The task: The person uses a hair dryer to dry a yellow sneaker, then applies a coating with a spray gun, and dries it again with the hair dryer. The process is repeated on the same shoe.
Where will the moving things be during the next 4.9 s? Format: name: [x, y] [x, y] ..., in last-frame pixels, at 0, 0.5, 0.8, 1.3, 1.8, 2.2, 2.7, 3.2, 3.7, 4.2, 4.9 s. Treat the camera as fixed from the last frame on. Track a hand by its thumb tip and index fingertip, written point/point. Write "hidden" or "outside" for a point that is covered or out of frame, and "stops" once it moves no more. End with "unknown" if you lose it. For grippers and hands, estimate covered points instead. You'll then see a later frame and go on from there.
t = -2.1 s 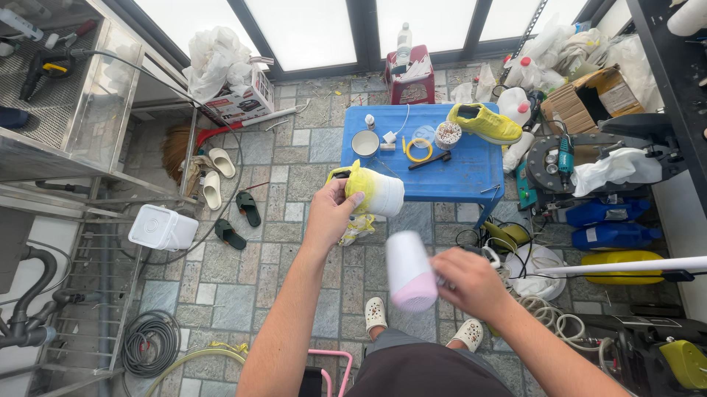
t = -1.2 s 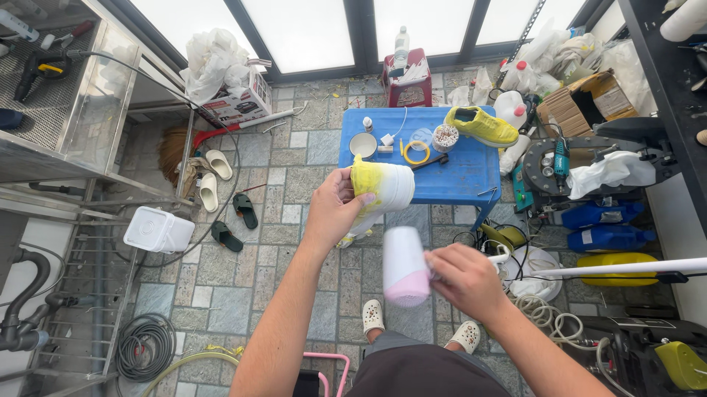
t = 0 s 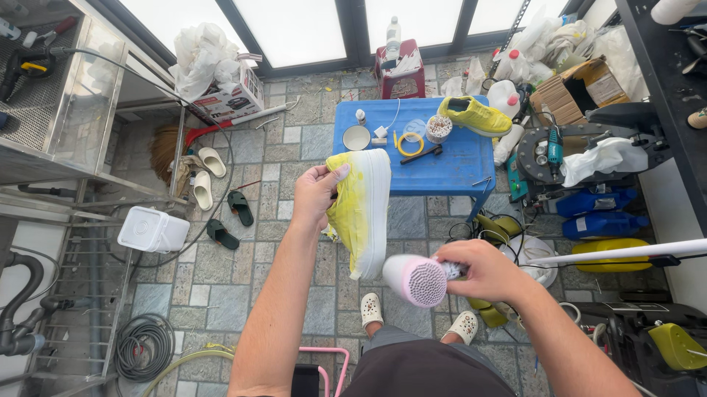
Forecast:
yellow sneaker with white sole: [361, 210] [364, 211] [364, 209] [365, 210] [359, 205] [360, 205] [353, 192] [357, 198] [369, 203] [352, 195] [358, 197]
pink and white hair dryer: [416, 279] [428, 278] [443, 227] [429, 252] [427, 281] [428, 280] [409, 301] [428, 258] [478, 201] [464, 200] [443, 213]
left hand: [345, 166]/[340, 166] [347, 166]/[342, 167] [346, 165]/[347, 165] [345, 162]/[344, 164] [333, 161]/[339, 164] [334, 161]/[340, 165] [321, 157]/[326, 157] [358, 188]/[346, 182] [322, 233]/[335, 212] [286, 229]/[286, 219] [304, 234]/[308, 218]
right hand: [441, 287]/[433, 267] [453, 286]/[448, 267] [456, 248]/[455, 225] [448, 267]/[446, 245] [451, 287]/[443, 261] [458, 285]/[447, 261] [437, 305]/[424, 282] [445, 278]/[439, 277] [478, 226]/[477, 220] [456, 234]/[468, 215] [451, 254]/[460, 232]

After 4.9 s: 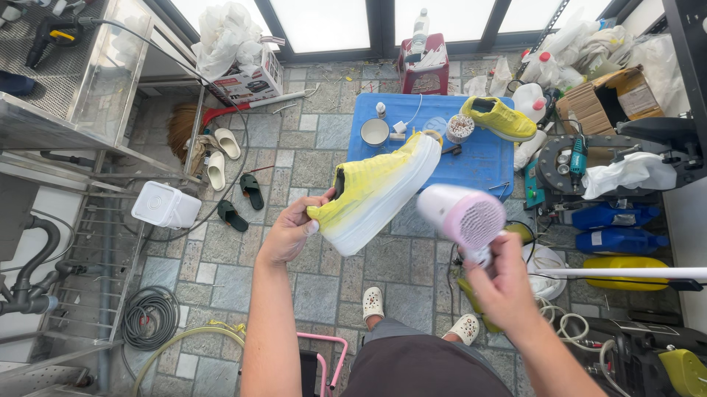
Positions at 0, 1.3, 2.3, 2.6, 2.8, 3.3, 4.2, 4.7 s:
yellow sneaker with white sole: [376, 192] [349, 227] [304, 291] [331, 273] [344, 259] [366, 223] [384, 228] [386, 224]
pink and white hair dryer: [462, 216] [498, 195] [483, 227] [483, 233] [479, 234] [474, 226] [502, 206] [474, 237]
left hand: [319, 224]/[323, 209] [285, 261]/[287, 249] [325, 270]/[308, 262] [329, 272]/[320, 266] [343, 247]/[329, 248] [343, 238]/[337, 229] [340, 255]/[339, 244] [349, 250]/[342, 241]
right hand: [466, 259]/[477, 237] [519, 252]/[516, 218] [497, 262]/[488, 242] [496, 267]/[487, 252] [490, 263]/[485, 252] [480, 257]/[478, 240] [499, 243]/[511, 222] [487, 270]/[490, 243]

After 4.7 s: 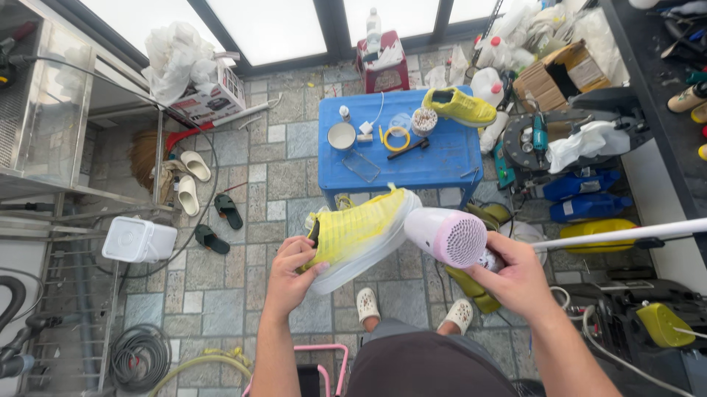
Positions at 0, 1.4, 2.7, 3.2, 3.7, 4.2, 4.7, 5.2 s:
yellow sneaker with white sole: [360, 235] [359, 217] [363, 216] [369, 215] stops
pink and white hair dryer: [446, 236] [420, 253] [442, 271] [437, 255] [421, 251] [421, 268] [432, 249] [447, 252]
left hand: [327, 267]/[319, 258] [350, 250]/[344, 233] [354, 247]/[344, 230] [357, 246]/[347, 230] [351, 242]/[351, 231] [335, 236]/[349, 230] stops
right hand: [463, 266]/[462, 240] [444, 285]/[443, 261] [462, 295]/[457, 261] [460, 277]/[458, 249] [444, 276]/[444, 252] [447, 291]/[438, 267] [453, 280]/[451, 256] [467, 280]/[466, 251]

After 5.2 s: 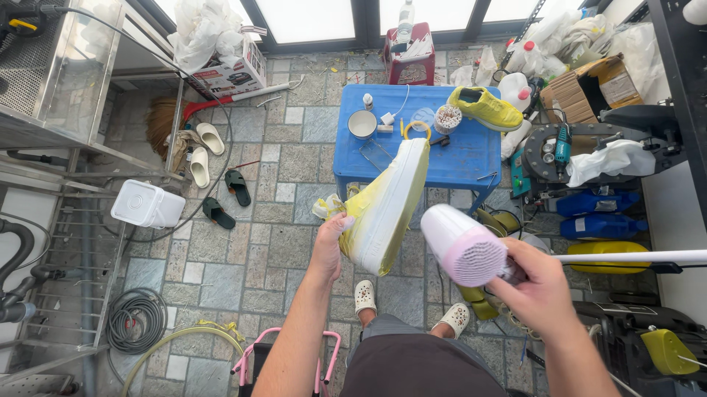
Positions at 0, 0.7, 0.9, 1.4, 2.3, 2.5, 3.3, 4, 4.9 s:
yellow sneaker with white sole: [387, 206] [376, 208] [373, 216] [373, 213] [359, 197] [360, 198] [378, 205] [379, 206] [336, 170]
pink and white hair dryer: [464, 246] [426, 264] [437, 242] [447, 253] [430, 253] [436, 236] [456, 197] [454, 194] [425, 257]
left hand: [347, 219]/[362, 212] [365, 214]/[371, 211] [372, 226]/[369, 208] [366, 223]/[354, 198] [332, 172]/[324, 151] [331, 172]/[323, 151] [347, 182]/[335, 161] [343, 179]/[333, 162] [284, 145]/[276, 139]
right hand: [482, 276]/[484, 247] [451, 288]/[446, 264] [458, 271]/[456, 251] [459, 280]/[462, 252] [450, 269]/[446, 247] [455, 259]/[457, 232] [411, 225]/[422, 218] [412, 220]/[419, 213] [440, 266]/[434, 247]

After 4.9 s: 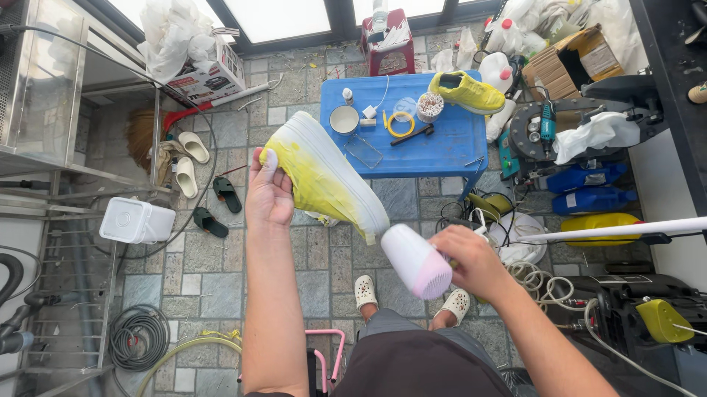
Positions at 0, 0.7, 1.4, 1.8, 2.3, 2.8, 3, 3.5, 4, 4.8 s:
yellow sneaker with white sole: [324, 176] [315, 207] [302, 205] [303, 217] [331, 169] [328, 139] [325, 137] [325, 136] [323, 136] [325, 131]
yellow sneaker with yellow-taped sole: [467, 93] [467, 93] [467, 93] [467, 93] [467, 93] [469, 108] [468, 105] [468, 105] [487, 73] [386, 114]
pink and white hair dryer: [416, 261] [397, 159] [450, 155] [475, 109] [437, 98] stops
left hand: [269, 156]/[261, 150] [294, 189]/[299, 199] [298, 202]/[292, 204] [297, 198]/[297, 217] [318, 182]/[323, 179] [328, 162]/[326, 159] [326, 161]/[325, 159] [326, 160]/[325, 158] [317, 162]/[318, 156] [315, 173]/[318, 163]
right hand: [434, 266]/[427, 248] [423, 212]/[439, 194] [456, 197]/[467, 201] [467, 149]/[474, 155] [439, 123]/[447, 126] [434, 99]/[436, 96] [433, 95]/[438, 93] [453, 94]/[469, 98] [496, 83]/[496, 86] [407, 170]/[408, 156]

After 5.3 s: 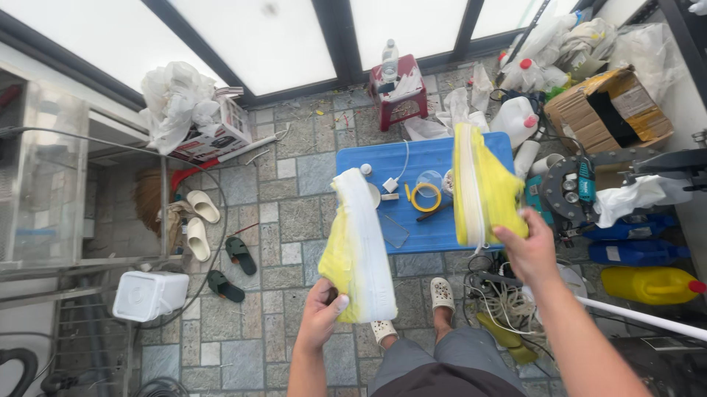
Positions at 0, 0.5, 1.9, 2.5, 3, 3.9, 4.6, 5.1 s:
yellow sneaker with white sole: [356, 251] [348, 252] [440, 359] outside outside outside outside outside
yellow sneaker with yellow-taped sole: [485, 187] [483, 143] [495, 154] stops
left hand: [345, 299]/[348, 280] [328, 280]/[344, 270] [426, 349]/[424, 350] [476, 383]/[473, 371] [504, 387]/[502, 371] outside outside outside
right hand: [497, 228]/[504, 216] [460, 142]/[478, 133] [619, 380]/[608, 362] outside outside outside outside outside

